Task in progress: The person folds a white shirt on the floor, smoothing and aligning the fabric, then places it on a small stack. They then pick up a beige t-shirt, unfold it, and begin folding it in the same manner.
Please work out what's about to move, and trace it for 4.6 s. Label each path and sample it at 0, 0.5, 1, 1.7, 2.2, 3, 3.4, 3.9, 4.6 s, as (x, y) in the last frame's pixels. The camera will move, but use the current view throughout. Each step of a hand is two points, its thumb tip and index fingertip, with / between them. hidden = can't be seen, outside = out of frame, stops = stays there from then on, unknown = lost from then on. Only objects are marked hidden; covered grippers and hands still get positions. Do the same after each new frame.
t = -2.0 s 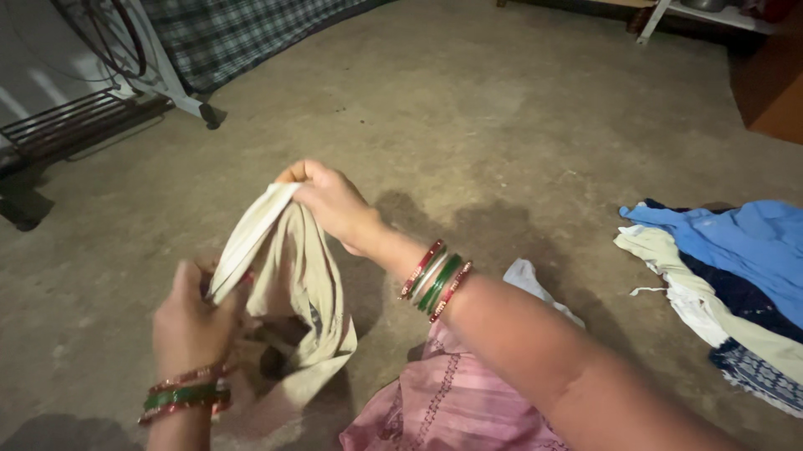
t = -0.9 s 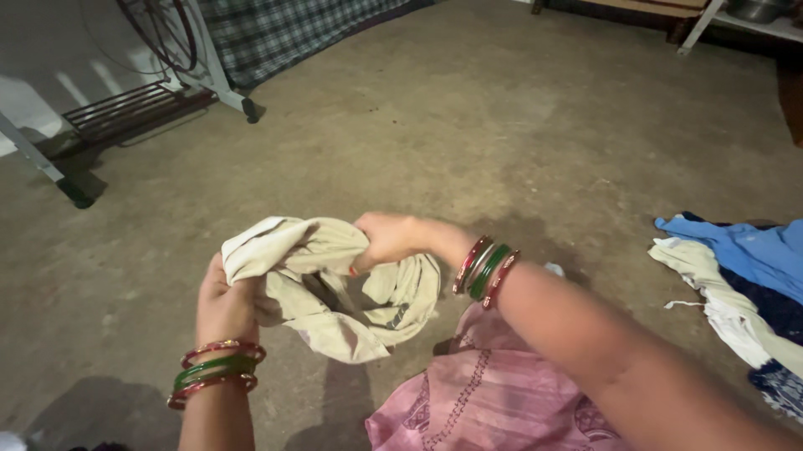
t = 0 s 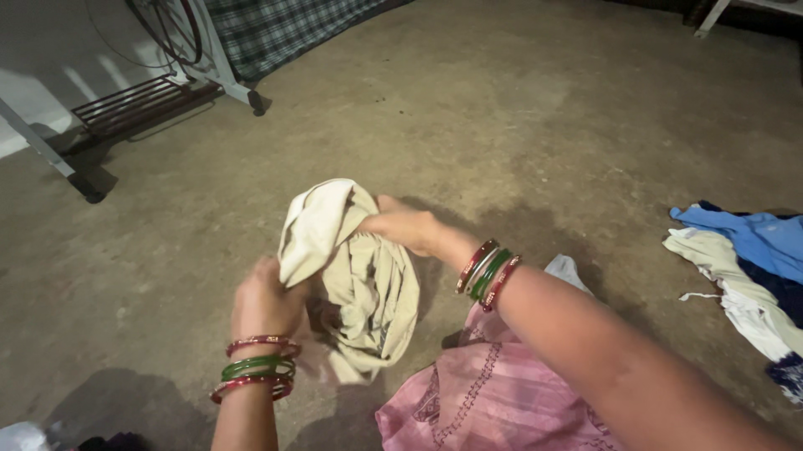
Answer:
beige printed t-shirt: (349, 273) (348, 270) (343, 261) (328, 275) (340, 290) (351, 259) (404, 224) (379, 257) (386, 263)
left hand: (301, 282)/(288, 264) (309, 275)/(292, 256) (300, 271)/(264, 241) (292, 255)/(291, 256) (288, 261)/(309, 245) (239, 239)/(243, 236) (366, 247)/(350, 234) (332, 224)/(330, 229) (352, 251)/(368, 245)
right hand: (352, 231)/(340, 217) (349, 236)/(340, 220) (344, 209)/(328, 210) (324, 260)/(305, 248) (323, 268)/(311, 265) (383, 207)/(371, 212) (389, 154)/(368, 172) (383, 244)/(378, 224) (384, 193)/(357, 210)

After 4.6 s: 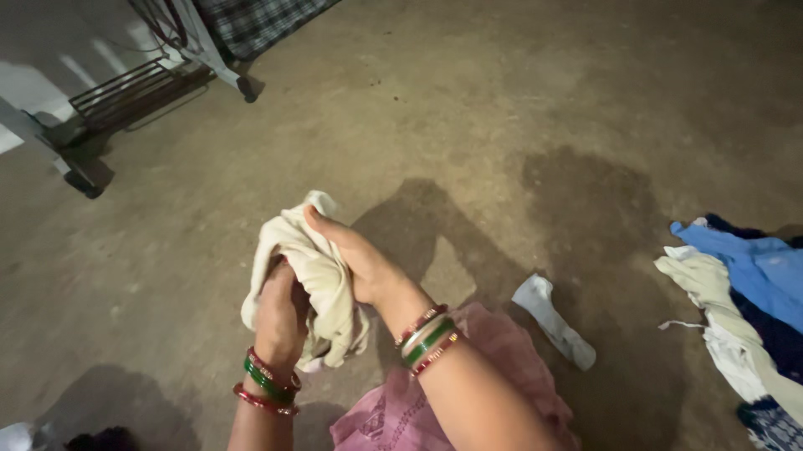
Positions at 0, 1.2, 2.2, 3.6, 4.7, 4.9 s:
beige printed t-shirt: (319, 278) (329, 279) (329, 295) (328, 284) (332, 278) (327, 275)
left hand: (289, 263)/(309, 256) (308, 264)/(308, 259) (295, 272)/(299, 261) (300, 274)/(296, 249) (295, 273)/(289, 248) (277, 272)/(269, 243)
right hand: (308, 212)/(282, 227) (336, 212)/(334, 218) (323, 245)/(312, 237) (334, 229)/(321, 231) (356, 195)/(352, 197) (355, 215)/(351, 200)

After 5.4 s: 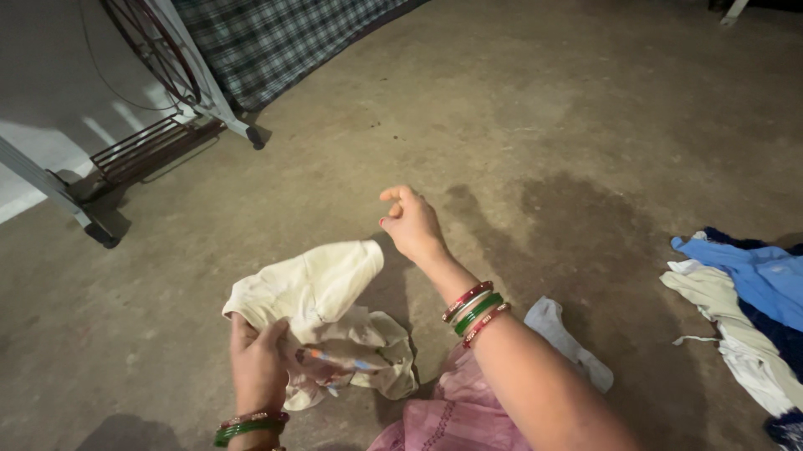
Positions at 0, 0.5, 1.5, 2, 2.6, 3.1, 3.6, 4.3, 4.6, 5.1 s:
beige printed t-shirt: (329, 319) (356, 320) (353, 270) (377, 268) (376, 256) (366, 248) (362, 253) (363, 257) (376, 271) (377, 238)
left hand: (288, 322)/(272, 294) (287, 305)/(282, 277) (329, 307)/(297, 277) (328, 286)/(322, 282) (278, 228)/(275, 202) (255, 198)/(251, 192) (246, 195)/(238, 192) (268, 198)/(276, 206) (295, 171)/(287, 188) (335, 168)/(327, 162)
right hand: (373, 229)/(377, 202) (321, 260)/(316, 253) (322, 169)/(314, 168) (348, 153)/(339, 151) (411, 170)/(410, 161) (425, 167)/(421, 156) (430, 155)/(426, 151) (433, 161)/(427, 160) (385, 150)/(388, 159) (354, 146)/(357, 154)

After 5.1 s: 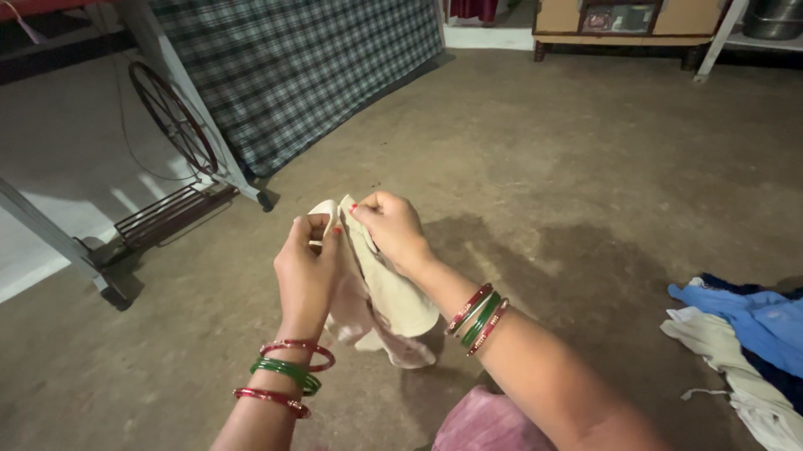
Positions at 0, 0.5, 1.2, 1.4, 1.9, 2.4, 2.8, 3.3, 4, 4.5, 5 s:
beige printed t-shirt: (374, 291) (377, 306) (334, 307) (335, 306) (390, 256) (394, 325) (378, 346) (362, 358) (355, 370) (343, 345) (342, 340)
left hand: (334, 228)/(327, 223) (331, 250)/(334, 228) (333, 230)/(325, 215) (315, 229)/(312, 212) (300, 206)/(301, 192) (275, 368)/(283, 353) outside/(335, 411) (313, 429)/(311, 410) (277, 387)/(270, 378) (343, 399)/(324, 372) (308, 433)/(321, 404)
right hand: (351, 208)/(353, 214) (363, 236)/(351, 223) (374, 270)/(374, 244) (393, 269)/(392, 256) (406, 191)/(410, 184) (336, 395)/(326, 371) (393, 391)/(381, 371) (393, 388)/(393, 383) (403, 320)/(405, 320) (379, 359)/(388, 323) (413, 372)/(414, 353)

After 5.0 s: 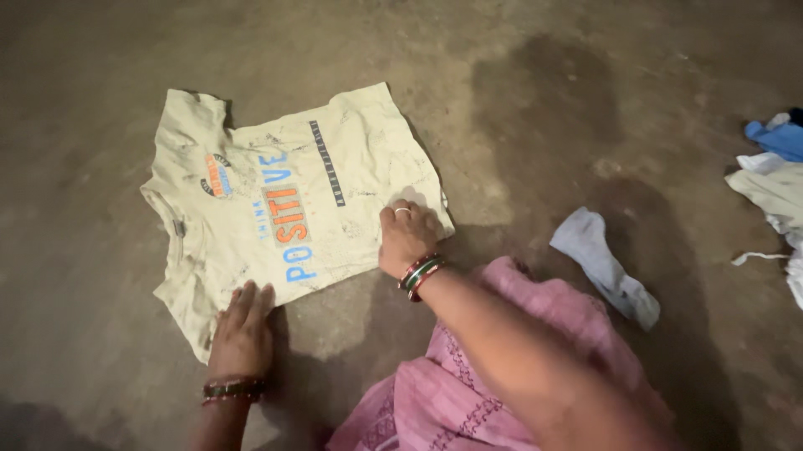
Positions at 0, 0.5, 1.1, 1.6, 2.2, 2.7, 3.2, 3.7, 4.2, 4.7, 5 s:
beige printed t-shirt: (286, 207) (283, 238) (291, 244) (300, 243) (291, 244) (292, 243) (294, 243) (276, 228) (170, 209) (283, 191) (285, 196)
left hand: (257, 320)/(269, 286) (273, 335)/(262, 307) (396, 294)/(402, 269) (388, 306)/(380, 260) (389, 302)/(390, 252) (387, 301)/(386, 256) (265, 353)/(249, 334) (204, 329)/(182, 312) (159, 239)/(125, 217) (282, 330)/(260, 287) (297, 336)/(276, 290)
right hand: (388, 245)/(388, 221) (414, 235)/(402, 221) (413, 231)/(407, 220) (400, 229)/(388, 221) (413, 237)/(402, 225) (424, 240)/(413, 232) (412, 248)/(406, 226) (409, 186)/(409, 172) outside (395, 218)/(383, 198) (404, 193)/(398, 189)

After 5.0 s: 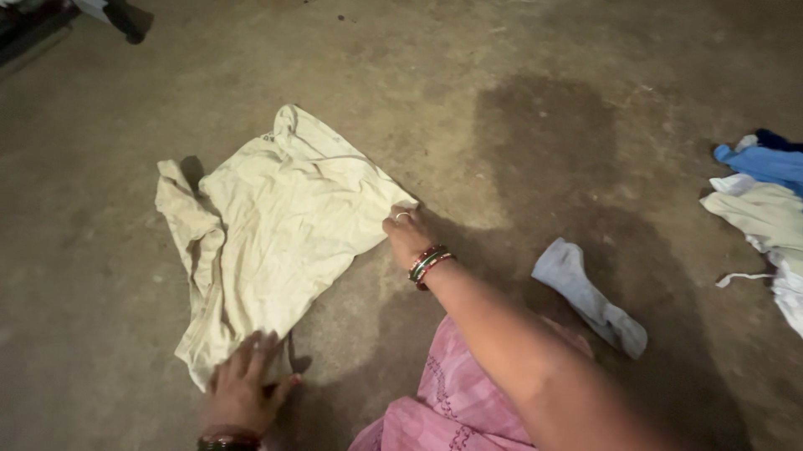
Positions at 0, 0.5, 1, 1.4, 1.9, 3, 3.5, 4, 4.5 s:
beige printed t-shirt: (279, 236) (284, 244) (293, 271) (293, 277) (295, 275) (313, 286) (324, 254) (330, 237) (306, 228)
left hand: (288, 373)/(268, 327) (244, 386)/(255, 360) (318, 359)/(302, 324) (378, 348)/(367, 295) (378, 348)/(367, 293) (338, 233)/(337, 225) (332, 160)/(319, 169) (338, 126)/(337, 117) (376, 221)/(366, 186)
right hand: (394, 230)/(388, 226) (400, 231)/(397, 228) (418, 255)/(416, 242) (419, 251)/(415, 246) (389, 270)/(383, 257) (369, 288)/(379, 245) (369, 291)/(379, 248) (369, 283)/(380, 240) (368, 282)/(383, 238)

